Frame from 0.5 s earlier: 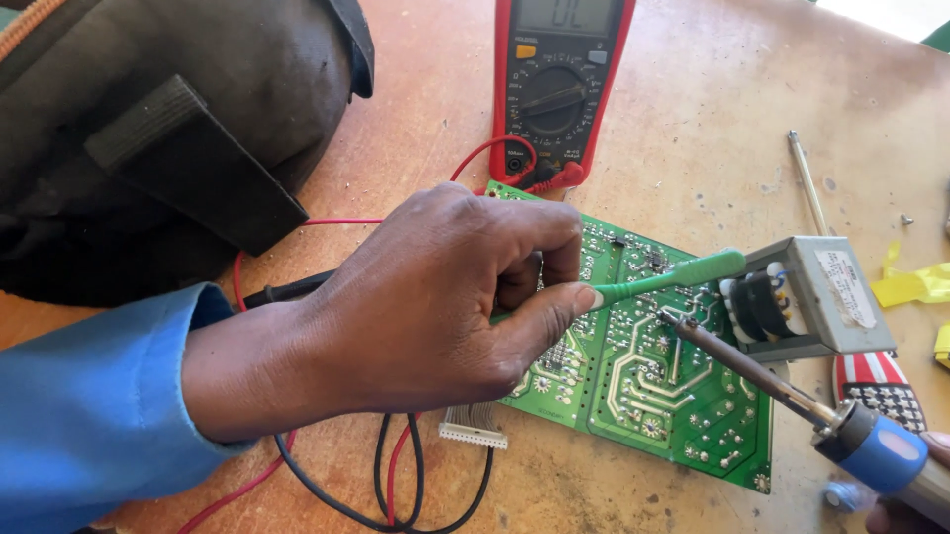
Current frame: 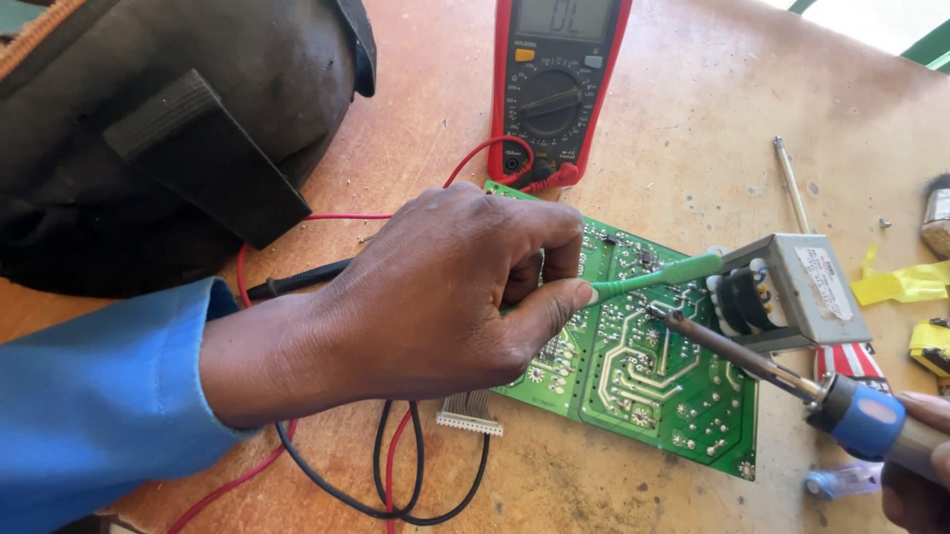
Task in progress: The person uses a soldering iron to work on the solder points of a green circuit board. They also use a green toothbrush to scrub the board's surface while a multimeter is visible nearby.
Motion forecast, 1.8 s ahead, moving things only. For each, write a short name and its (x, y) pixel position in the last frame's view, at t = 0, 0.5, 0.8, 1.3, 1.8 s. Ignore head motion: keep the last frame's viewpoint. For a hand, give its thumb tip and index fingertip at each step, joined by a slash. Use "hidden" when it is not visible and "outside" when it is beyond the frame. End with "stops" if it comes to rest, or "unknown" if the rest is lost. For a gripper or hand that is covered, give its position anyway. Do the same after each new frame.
green toothbrush: (641, 282) (651, 298) (645, 297) (559, 341) (575, 289)
soldering iron with blue and grey handle: hidden (802, 383) (792, 378) (791, 400) (784, 410)
left hand: (581, 300)/(547, 302) (579, 315)/(570, 317) (590, 314)/(571, 311) (516, 338)/(486, 360) (526, 308)/(472, 327)

